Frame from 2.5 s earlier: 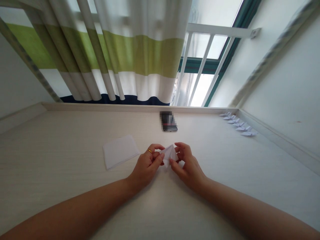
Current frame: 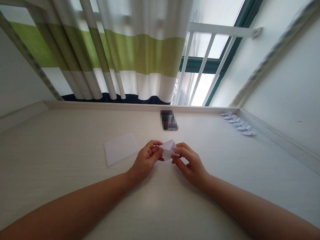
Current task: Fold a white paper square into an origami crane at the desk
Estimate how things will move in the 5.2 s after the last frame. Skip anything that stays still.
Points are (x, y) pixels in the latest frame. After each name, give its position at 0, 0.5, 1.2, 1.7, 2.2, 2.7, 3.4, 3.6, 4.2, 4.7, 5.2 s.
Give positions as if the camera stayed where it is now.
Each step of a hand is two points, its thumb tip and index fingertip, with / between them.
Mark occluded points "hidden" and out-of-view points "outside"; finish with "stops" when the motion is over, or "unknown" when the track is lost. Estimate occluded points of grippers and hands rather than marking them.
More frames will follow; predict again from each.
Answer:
partly folded white origami paper: (169, 149) (170, 153) (171, 153) (171, 152) (171, 152) (172, 152) (171, 153) (171, 156) (166, 148) (167, 150) (167, 150)
left hand: (165, 149)/(163, 145) (164, 148)/(165, 146) (163, 146)/(166, 146) (163, 146)/(165, 145) (162, 146)/(165, 145) (163, 146)/(166, 144) (167, 153)/(167, 147) (168, 154)/(166, 148) (165, 149)/(160, 143) (168, 155)/(159, 143) (170, 158)/(165, 144)
right hand: (175, 156)/(171, 155) (175, 159)/(165, 156) (174, 160)/(166, 158) (173, 162)/(165, 156) (174, 161)/(165, 154) (173, 161)/(163, 154) (177, 160)/(166, 160) (175, 160)/(167, 165) (170, 161)/(170, 155) (173, 161)/(172, 160) (172, 157)/(172, 160)

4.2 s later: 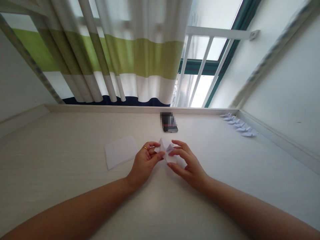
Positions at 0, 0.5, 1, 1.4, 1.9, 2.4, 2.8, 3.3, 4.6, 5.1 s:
partly folded white origami paper: (166, 150) (167, 153) (167, 153) (166, 153) (167, 155) (167, 155) (168, 156) (168, 157) (164, 152) (164, 152)
left hand: (165, 151)/(160, 145) (168, 157)/(159, 145) (170, 160)/(165, 147) (168, 157)/(164, 148) (166, 153)/(163, 148) (166, 152)/(163, 151) (167, 155)/(164, 148) (166, 154)/(164, 153) (169, 158)/(165, 149) (169, 156)/(166, 151)
right hand: (170, 164)/(170, 157) (173, 163)/(173, 162) (173, 159)/(172, 162) (173, 159)/(173, 162) (173, 158)/(174, 162) (173, 159)/(174, 163) (174, 158)/(176, 163) (174, 159)/(176, 163) (173, 162)/(171, 153) (170, 161)/(167, 162)

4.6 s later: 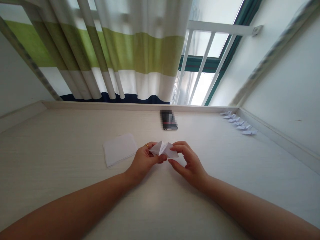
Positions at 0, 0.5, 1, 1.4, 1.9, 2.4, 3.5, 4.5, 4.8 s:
left hand: (168, 156)/(164, 147) (168, 154)/(166, 149) (167, 152)/(164, 147) (166, 153)/(164, 147) (166, 151)/(163, 146) (163, 150)/(162, 146) (162, 149)/(161, 146) (164, 156)/(165, 151) (165, 156)/(164, 150)
right hand: (173, 159)/(171, 151) (169, 159)/(167, 160) (172, 158)/(169, 159) (171, 157)/(174, 159) (171, 155)/(176, 155) (175, 147)/(176, 150) (171, 153)/(170, 159) (168, 159)/(173, 168) (170, 162)/(174, 170)

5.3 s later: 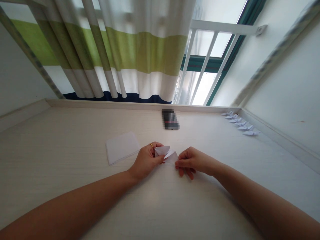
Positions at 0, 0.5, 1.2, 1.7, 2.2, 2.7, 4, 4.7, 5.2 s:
partly folded white origami paper: (166, 155) (166, 154) (170, 156) (168, 154) (167, 153) (168, 161) (164, 154) (168, 159) (167, 162)
left hand: (169, 156)/(165, 148) (169, 156)/(165, 148) (171, 160)/(169, 153) (171, 157)/(165, 148) (170, 158)/(165, 149) (167, 157)/(168, 148) (164, 149)/(163, 142) (169, 152)/(165, 155) (167, 148)/(164, 155)
right hand: (175, 164)/(181, 173) (179, 160)/(183, 166) (169, 166)/(171, 170) (177, 166)/(184, 169) (172, 158)/(176, 155) (174, 158)/(178, 164) (166, 164)/(165, 152) (169, 157)/(175, 160) (170, 157)/(174, 162)

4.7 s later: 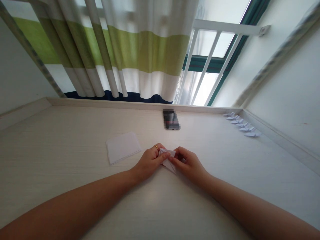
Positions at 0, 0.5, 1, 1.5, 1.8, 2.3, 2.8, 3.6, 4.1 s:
left hand: (170, 153)/(166, 155) (168, 149)/(165, 155) (167, 149)/(162, 152) (172, 156)/(167, 148) (173, 159)/(169, 152) (172, 158)/(168, 150) (170, 154)/(165, 148) (171, 156)/(170, 155) (171, 155)/(171, 156)
right hand: (170, 157)/(176, 160) (171, 157)/(175, 162) (172, 153)/(173, 156) (176, 158)/(171, 156) (174, 158)/(169, 156) (179, 155)/(169, 156) (180, 147)/(173, 152) (175, 153)/(172, 156) (173, 154)/(171, 156)

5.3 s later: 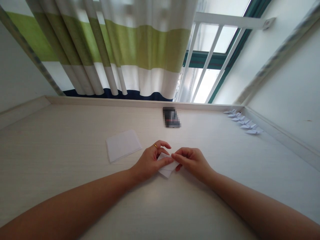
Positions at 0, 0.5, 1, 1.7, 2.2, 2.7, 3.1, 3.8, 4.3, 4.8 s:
partly folded white origami paper: (168, 165) (166, 158) (168, 162) (167, 160) (167, 159) (172, 154) stops
left hand: (174, 159)/(170, 149) (170, 152)/(162, 144) (172, 157)/(165, 150) (171, 155)/(169, 152) (171, 154)/(169, 152) (172, 158)/(173, 149) (172, 158)/(170, 146) (172, 153)/(167, 149) (174, 161)/(167, 150) (174, 162)/(169, 149)
right hand: (172, 155)/(174, 161) (186, 136)/(185, 143) (176, 152)/(181, 158) (180, 151)/(177, 150) (179, 150)/(177, 144) (183, 144)/(183, 141) (185, 137)/(182, 137) (171, 155)/(178, 164) (172, 155)/(179, 165) (173, 154)/(179, 162)

